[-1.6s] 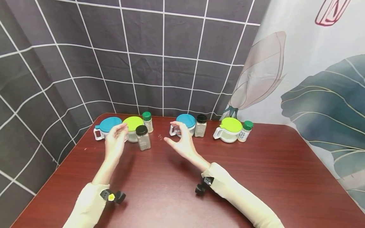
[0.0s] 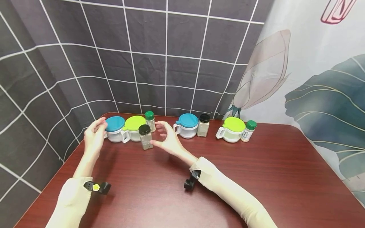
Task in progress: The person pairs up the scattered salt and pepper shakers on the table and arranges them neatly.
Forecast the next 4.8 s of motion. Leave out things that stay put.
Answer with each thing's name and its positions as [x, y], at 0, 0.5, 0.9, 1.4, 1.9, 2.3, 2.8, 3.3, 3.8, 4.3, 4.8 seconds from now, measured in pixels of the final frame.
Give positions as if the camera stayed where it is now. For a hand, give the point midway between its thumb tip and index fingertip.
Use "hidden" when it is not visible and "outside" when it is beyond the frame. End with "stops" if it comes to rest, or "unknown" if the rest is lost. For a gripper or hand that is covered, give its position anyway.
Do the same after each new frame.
white seasoning pot with blue lid: [115, 129] [115, 129] [115, 129] [115, 129] [114, 129] [113, 130] [110, 132] [109, 134] [107, 136] stops
left hand: [105, 120] [98, 120] [95, 121] [97, 124] [100, 128] [98, 131] [97, 134] [96, 137] stops
right hand: [154, 133] [152, 132] [150, 132] [149, 132] [148, 132] [147, 133] [147, 135] [148, 137] [149, 138] stops

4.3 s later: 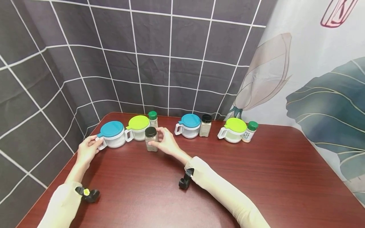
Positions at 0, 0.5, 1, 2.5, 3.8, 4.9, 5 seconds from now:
white seasoning pot with blue lid: [113, 134] [113, 134] [112, 135] [107, 140] [121, 142] [138, 142] [139, 142]
glass shaker with black cap: [152, 139] [150, 140] [150, 141] [149, 141] [159, 138] [168, 139] [169, 139]
left hand: [102, 138] [101, 138] [101, 140] [93, 144] [107, 145] [124, 143] [126, 142]
right hand: [153, 137] [151, 139] [151, 139] [149, 138] [160, 137] [169, 137] [170, 137]

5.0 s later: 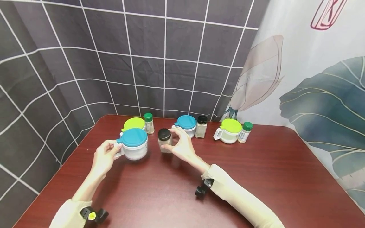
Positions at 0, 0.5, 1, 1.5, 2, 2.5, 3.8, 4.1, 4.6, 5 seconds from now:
white seasoning pot with blue lid: [135, 144] [143, 143] [150, 143] [153, 143] [158, 142] [163, 140] [177, 139] [180, 140] [183, 141] [185, 143]
glass shaker with black cap: [165, 141] [171, 141] [174, 140] [179, 140] [183, 140] [187, 138] [199, 138] [201, 139] stops
left hand: [121, 145] [130, 144] [137, 144] [140, 144] [146, 143] [152, 141] [167, 139] [169, 140] [173, 141] [174, 141]
right hand: [166, 139] [172, 140] [174, 139] [179, 139] [183, 139] [189, 137] [201, 135] [204, 137] stops

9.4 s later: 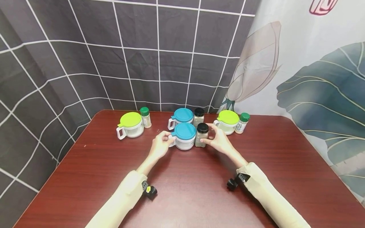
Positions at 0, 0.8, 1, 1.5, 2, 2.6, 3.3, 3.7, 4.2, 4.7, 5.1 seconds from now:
left hand: [175, 137] [167, 131] [164, 131] [152, 129] [143, 127] [132, 126] [123, 124] [118, 125] [117, 125] [118, 126] [120, 128]
right hand: [205, 133] [204, 128] [203, 128] [196, 123] [182, 119] [163, 115] [151, 114] [149, 114] stops

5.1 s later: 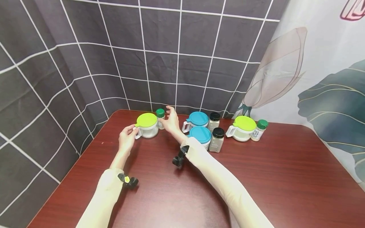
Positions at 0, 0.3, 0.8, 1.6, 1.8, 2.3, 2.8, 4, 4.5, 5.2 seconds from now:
white seasoning pot with lime-green lid: [148, 125] [148, 126] [147, 126] [145, 128] [145, 129] [145, 129] [145, 128] [147, 130] [147, 131] [150, 135]
small shaker with green cap: [161, 119] [161, 119] [161, 119] [161, 121] [162, 122] [163, 125] [162, 126] [163, 127] [166, 127] [169, 130]
left hand: [137, 127] [137, 128] [136, 129] [133, 131] [133, 131] [135, 132] [136, 132] [138, 132] [137, 133] [138, 135]
right hand: [164, 113] [164, 114] [164, 116] [163, 119] [164, 119] [164, 122] [163, 123] [164, 124] [167, 124] [170, 128]

